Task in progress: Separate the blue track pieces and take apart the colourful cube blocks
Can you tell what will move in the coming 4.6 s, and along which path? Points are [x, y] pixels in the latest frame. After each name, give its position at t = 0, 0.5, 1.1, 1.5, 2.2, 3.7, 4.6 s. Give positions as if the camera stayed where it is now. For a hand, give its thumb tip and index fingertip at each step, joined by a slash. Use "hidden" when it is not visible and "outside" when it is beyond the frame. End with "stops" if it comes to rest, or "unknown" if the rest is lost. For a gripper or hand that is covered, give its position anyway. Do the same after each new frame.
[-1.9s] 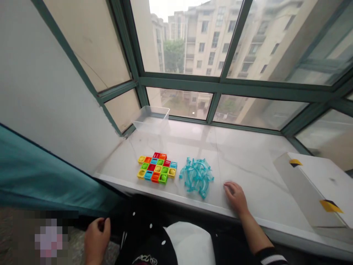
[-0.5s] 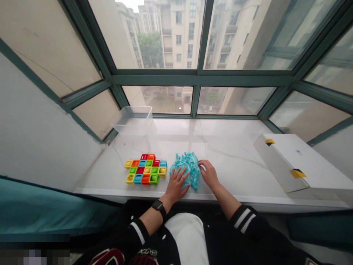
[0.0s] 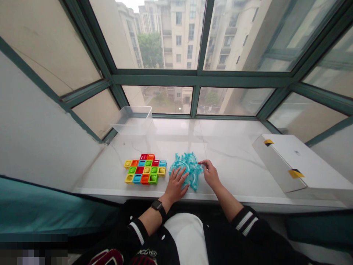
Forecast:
curved translucent blue track piece: [197, 165] [211, 160] [220, 162] [219, 165] [218, 167] [226, 157] [226, 156]
right hand: [203, 166]/[201, 164] [213, 163]/[214, 160] [220, 170]/[224, 163] [221, 172]/[223, 165] [223, 176]/[221, 174] [229, 166]/[228, 162] [196, 165]/[191, 161]

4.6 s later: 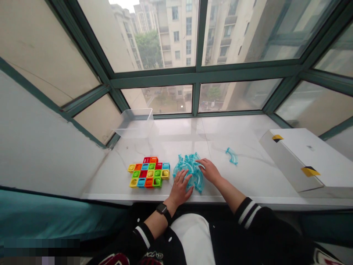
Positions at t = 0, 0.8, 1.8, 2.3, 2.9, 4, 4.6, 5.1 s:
curved translucent blue track piece: [195, 160] [199, 155] [204, 163] [229, 156] stops
left hand: [191, 187]/[193, 175] [191, 186]/[192, 173] [205, 176]/[207, 167] [231, 168]/[229, 158] [237, 165]/[234, 155] [236, 168]/[231, 157] [233, 164]/[228, 154] [175, 159]/[173, 155]
right hand: [200, 166]/[195, 162] [204, 163]/[203, 160] [212, 173]/[208, 169] [236, 165]/[233, 162] [241, 162]/[237, 159] [237, 163]/[234, 160] [238, 164]/[238, 158] [233, 172]/[231, 170]

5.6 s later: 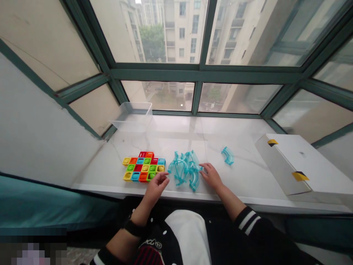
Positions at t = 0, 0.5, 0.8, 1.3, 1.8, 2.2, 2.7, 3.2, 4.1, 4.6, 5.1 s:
long wavy translucent blue track piece: [196, 160] [196, 160] [198, 162] [203, 163] [208, 160] [196, 164] [188, 165] [187, 169] [189, 166] [203, 165] [240, 157]
left hand: [169, 179]/[168, 174] [195, 189]/[196, 170] [199, 191]/[201, 172] [198, 187]/[199, 171] [199, 183]/[198, 168] [195, 168]/[192, 161] [191, 166]/[190, 165] [182, 160]/[189, 165] [174, 157]/[181, 157] [185, 163]/[187, 158] [175, 165]/[177, 161]
right hand: [201, 171]/[199, 166] [202, 173]/[198, 168] [203, 174]/[199, 169] [204, 172]/[207, 170] [211, 169]/[214, 167] [200, 177]/[202, 170] [194, 177]/[194, 174] [194, 178]/[193, 177] [198, 178]/[198, 168] [210, 176]/[212, 168] [242, 169]/[246, 165]

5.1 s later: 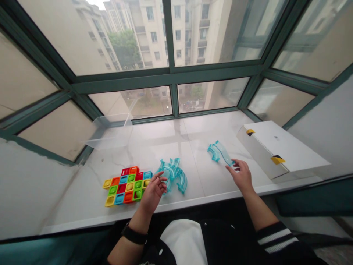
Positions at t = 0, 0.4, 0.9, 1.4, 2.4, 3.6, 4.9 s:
long wavy translucent blue track piece: [224, 154] [230, 150] [228, 151] stops
left hand: [160, 178]/[163, 172] [157, 180]/[160, 174] [158, 180]/[161, 174] [158, 179]/[161, 173] [159, 179]/[162, 175] [162, 185]/[161, 186] [155, 182]/[154, 186]
right hand: [227, 165]/[232, 160] [231, 157]/[237, 157] [228, 158]/[234, 157] [228, 159]/[234, 157] [227, 160]/[234, 155] [204, 176]/[201, 171] [204, 176]/[200, 173]

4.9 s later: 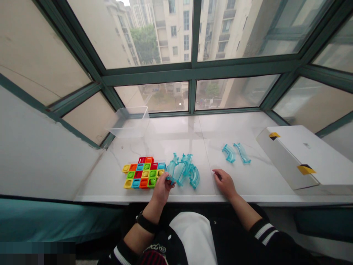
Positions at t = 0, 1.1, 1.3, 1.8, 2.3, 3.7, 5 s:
straight translucent blue track piece: [172, 169] [171, 169] [172, 170] [190, 171] [203, 162] [210, 153] [209, 152]
left hand: [169, 173]/[168, 176] [166, 174]/[164, 180] [168, 175]/[166, 181] [191, 177]/[190, 176] [207, 176]/[202, 169] [214, 169]/[205, 157] [214, 170]/[206, 158]
right hand: [216, 175]/[212, 171] [216, 175]/[212, 172] [215, 174]/[212, 172] [211, 173]/[207, 168] [206, 174]/[200, 171] [215, 163]/[213, 156] [215, 162]/[213, 158]

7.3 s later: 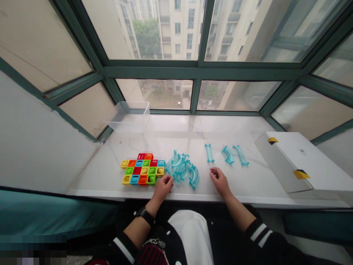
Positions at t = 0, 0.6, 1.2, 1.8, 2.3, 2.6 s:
curved translucent blue track piece: [195, 177] [194, 175] [194, 172] [195, 171] [205, 168] [202, 170]
left hand: [174, 178]/[172, 183] [176, 180]/[174, 177] [176, 181]/[176, 177] [193, 183]/[189, 178] [181, 173]/[180, 176] [180, 168]/[178, 170]
right hand: [211, 173]/[210, 170] [195, 184]/[194, 179] [202, 175]/[202, 174] [204, 176]/[203, 174] [210, 174]/[208, 172] [206, 177]/[206, 175]

